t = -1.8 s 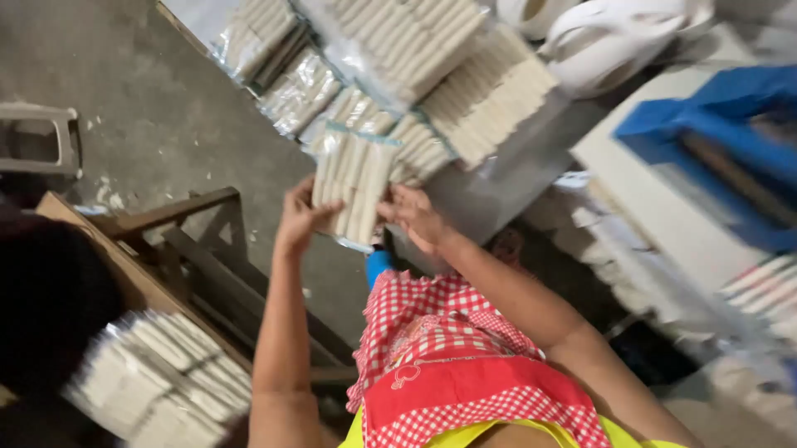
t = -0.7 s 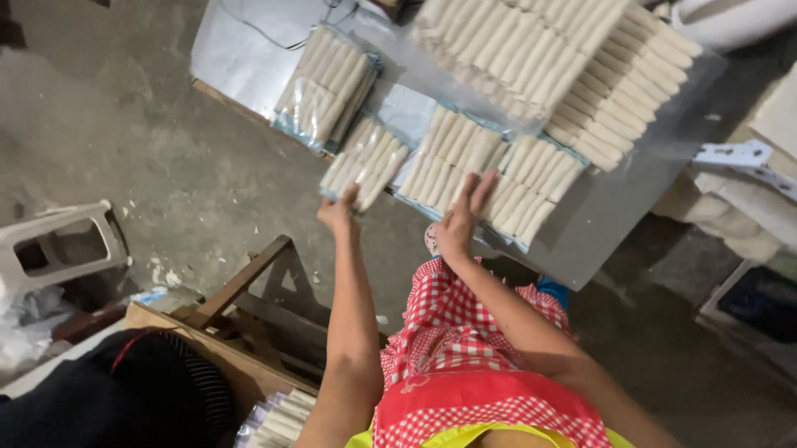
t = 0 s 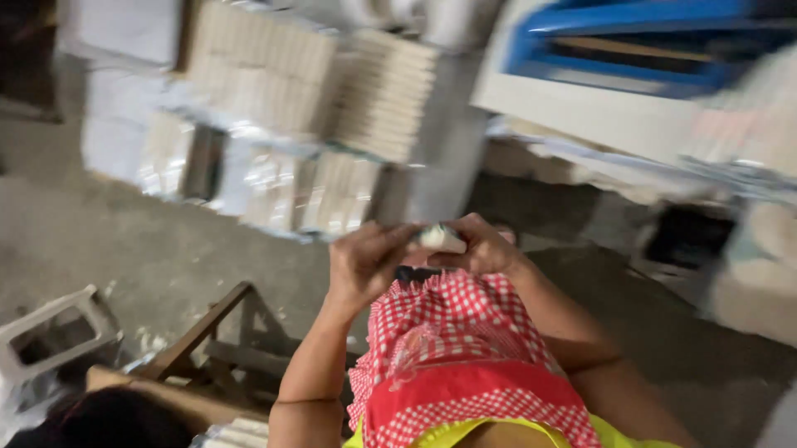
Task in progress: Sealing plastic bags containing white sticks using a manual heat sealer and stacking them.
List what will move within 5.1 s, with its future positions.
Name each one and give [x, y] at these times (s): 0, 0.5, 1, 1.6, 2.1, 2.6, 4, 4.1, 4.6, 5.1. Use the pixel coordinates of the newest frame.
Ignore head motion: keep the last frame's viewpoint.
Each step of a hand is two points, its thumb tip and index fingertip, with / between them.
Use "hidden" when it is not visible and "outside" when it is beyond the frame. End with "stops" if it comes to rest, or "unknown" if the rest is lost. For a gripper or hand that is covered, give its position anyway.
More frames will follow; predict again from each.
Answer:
plastic bag of white sticks: [433, 240] outside [765, 45] [731, 20] [703, 10] [681, 15] [715, 92] [694, 98] [703, 64] [698, 75]
left hand: [411, 245]/[418, 231] [730, 165]/[738, 185] [744, 85]/[743, 79] [621, 91]/[622, 76] [593, 94]/[596, 65] [597, 67]/[598, 66] [612, 89]/[594, 87] [602, 94]/[586, 89] [658, 118]/[666, 86] [644, 121]/[642, 81]
right hand: [435, 264]/[433, 248] [604, 225]/[613, 216] [612, 156]/[625, 143] [608, 104]/[623, 86] [620, 99]/[621, 89] [610, 114]/[594, 101] [609, 148]/[605, 144] [597, 149]/[595, 145] [601, 126]/[596, 116] [605, 118]/[598, 113]

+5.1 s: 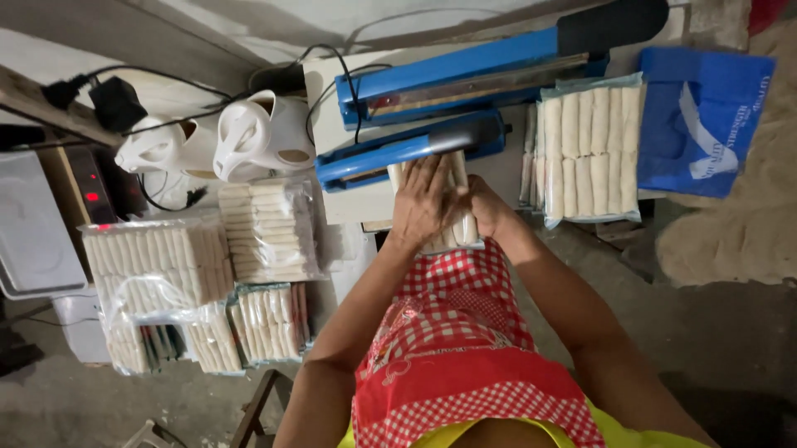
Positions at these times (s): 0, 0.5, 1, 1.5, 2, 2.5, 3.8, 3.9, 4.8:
plastic bag of white sticks: [436, 202] [442, 200] [439, 207] [438, 208] [434, 203] [454, 226] [502, 245] [503, 241] [455, 229]
left hand: [467, 190]/[449, 157] [435, 190]/[430, 169] [390, 114]/[379, 141] [389, 120]/[383, 141] [378, 120]/[384, 120] [448, 217]/[439, 195] [483, 240]/[479, 233] [497, 249]/[490, 229] [453, 173]/[448, 175]
right hand: [433, 200]/[431, 192] [432, 202]/[431, 193] [435, 198]/[436, 195] [430, 202]/[432, 202] [431, 203]/[434, 195] [453, 244]/[455, 230] [526, 232]/[518, 219] [533, 230]/[524, 220] [443, 226]/[445, 215]

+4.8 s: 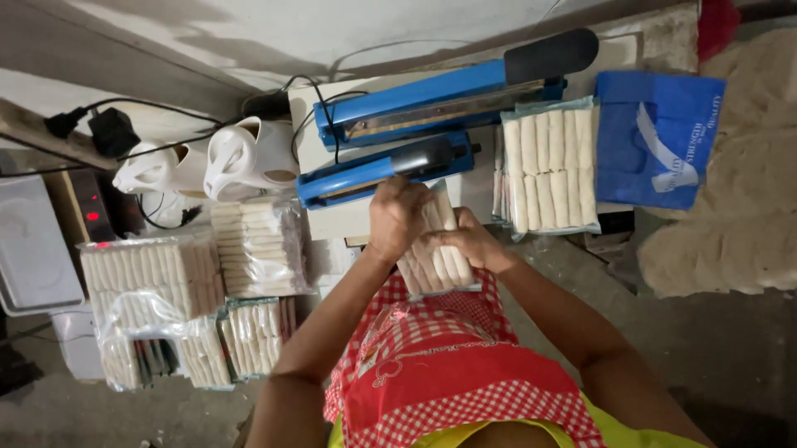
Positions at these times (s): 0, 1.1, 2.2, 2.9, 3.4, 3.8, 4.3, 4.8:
plastic bag of white sticks: [432, 243] [418, 209] [421, 220] stops
left hand: [428, 189]/[425, 191] [378, 129]/[367, 150] [380, 133]/[374, 152] [372, 121]/[368, 141] [381, 131]/[373, 149] [364, 119]/[365, 141] [361, 131]/[360, 151] [359, 133]/[360, 148]
right hand: [421, 239]/[423, 229] [408, 200]/[415, 191] [410, 211]/[414, 207] [412, 210]/[416, 206] [412, 212]/[418, 209] [418, 207]/[423, 203] stops

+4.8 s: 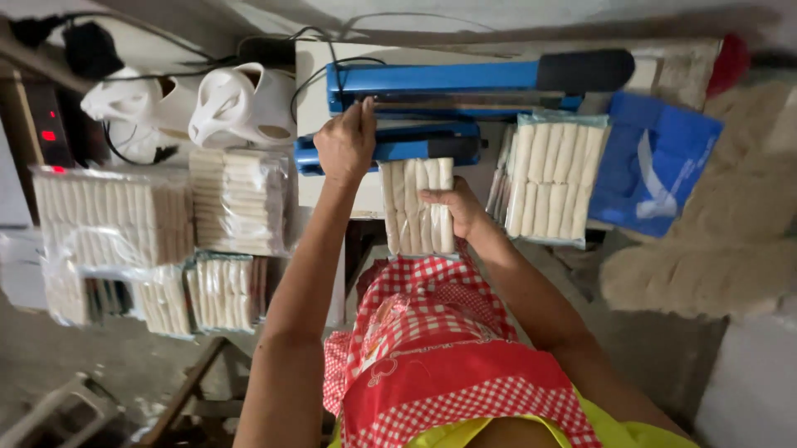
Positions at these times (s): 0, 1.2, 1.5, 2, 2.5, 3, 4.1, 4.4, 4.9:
plastic bag of white sticks: [418, 205] [208, 295] stops
plastic bag of white sticks: [66, 295] [66, 295] [82, 274] [82, 277] [69, 298] [149, 356] [381, 194] [389, 190] [392, 191]
small blue heat sealer: [389, 147] [406, 115] stops
left hand: [369, 106]/[366, 121] [148, 292]/[134, 297] [100, 299]/[133, 291] [104, 298]/[124, 296] [100, 333]/[104, 331] [140, 368]/[142, 368] [394, 198]/[384, 176] [387, 196]/[386, 178] [390, 191]/[389, 174]
right hand: [415, 195]/[419, 185] [239, 280]/[251, 251] [245, 275]/[258, 250] [243, 279]/[255, 254] [264, 279]/[280, 256] [221, 360]/[199, 290] [408, 202]/[389, 194] [418, 187]/[389, 184] [414, 192]/[398, 186]

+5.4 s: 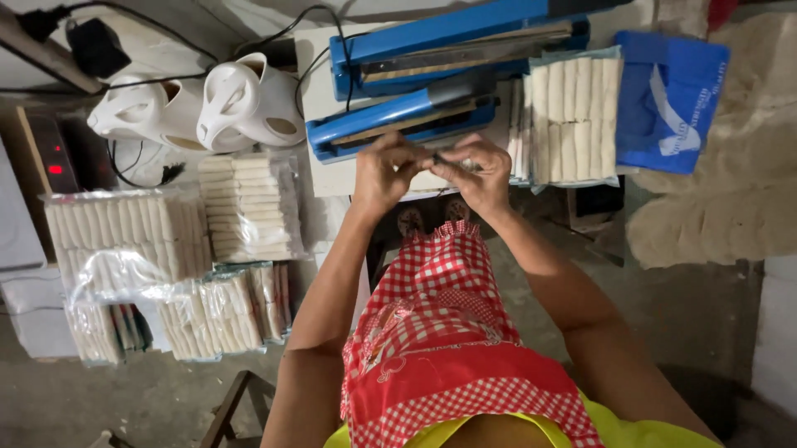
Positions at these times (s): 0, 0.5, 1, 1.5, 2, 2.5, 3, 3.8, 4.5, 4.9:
plastic bag of white sticks: [436, 162] [442, 221] [452, 213] [445, 200] [446, 192] [437, 181] [430, 175] [433, 181] [433, 175] [437, 180]
small blue heat sealer: [402, 118] [402, 118] [402, 118] [402, 118] [402, 118] [402, 118] [402, 118] [391, 132] stops
left hand: [435, 166]/[429, 164] [434, 182]/[432, 173] [468, 180]/[456, 179] [481, 163]/[472, 166] [418, 164]/[397, 180] [417, 130]/[406, 147] [452, 154]/[441, 123] [393, 85]/[386, 112] [382, 84]/[369, 108] [391, 84]/[384, 112]
right hand: [432, 168]/[441, 155] [432, 226]/[446, 222] [434, 220]/[446, 215] [445, 214]/[447, 207] [444, 200]/[444, 183] [431, 199]/[431, 174] [427, 173]/[426, 162] [428, 172]/[423, 167] [427, 171]/[429, 167] [438, 173]/[430, 167]

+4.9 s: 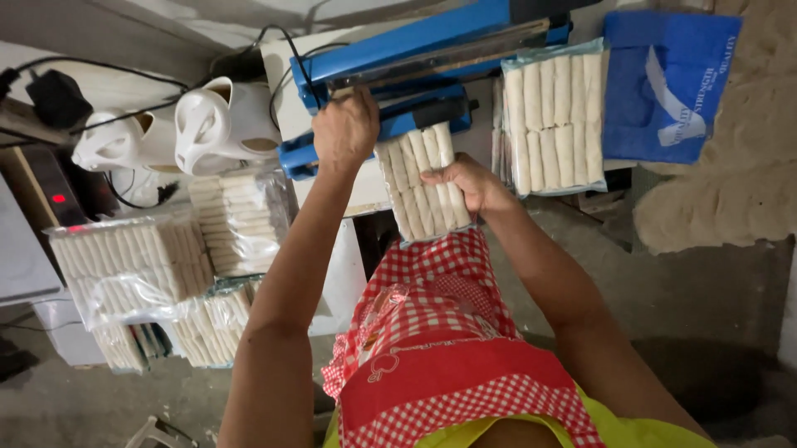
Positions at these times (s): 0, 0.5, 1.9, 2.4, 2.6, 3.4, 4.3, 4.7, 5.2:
plastic bag of white sticks: [423, 182] [421, 176] [414, 190] [377, 273] [350, 319] [189, 330] stops
plastic bag of white sticks: [118, 343] [118, 343] [118, 343] [118, 343] [118, 343] [118, 343] [85, 376] [221, 371] [407, 189]
small blue heat sealer: [375, 131] [375, 126] [391, 102] stops
left hand: [364, 90]/[361, 118] [325, 77]/[346, 117] [303, 117]/[323, 98] [341, 237]/[324, 225] [318, 295]/[317, 281] [205, 320]/[188, 313] [99, 382]/[93, 392] [177, 416]/[148, 399] [387, 192]/[382, 178]
right hand: [422, 177]/[416, 168] [422, 176]/[417, 164] [419, 197]/[412, 175] [380, 278]/[379, 245] [356, 317]/[364, 292] [242, 333]/[223, 313] [227, 347]/[215, 328] [246, 377]/[229, 340] [414, 190]/[420, 164]

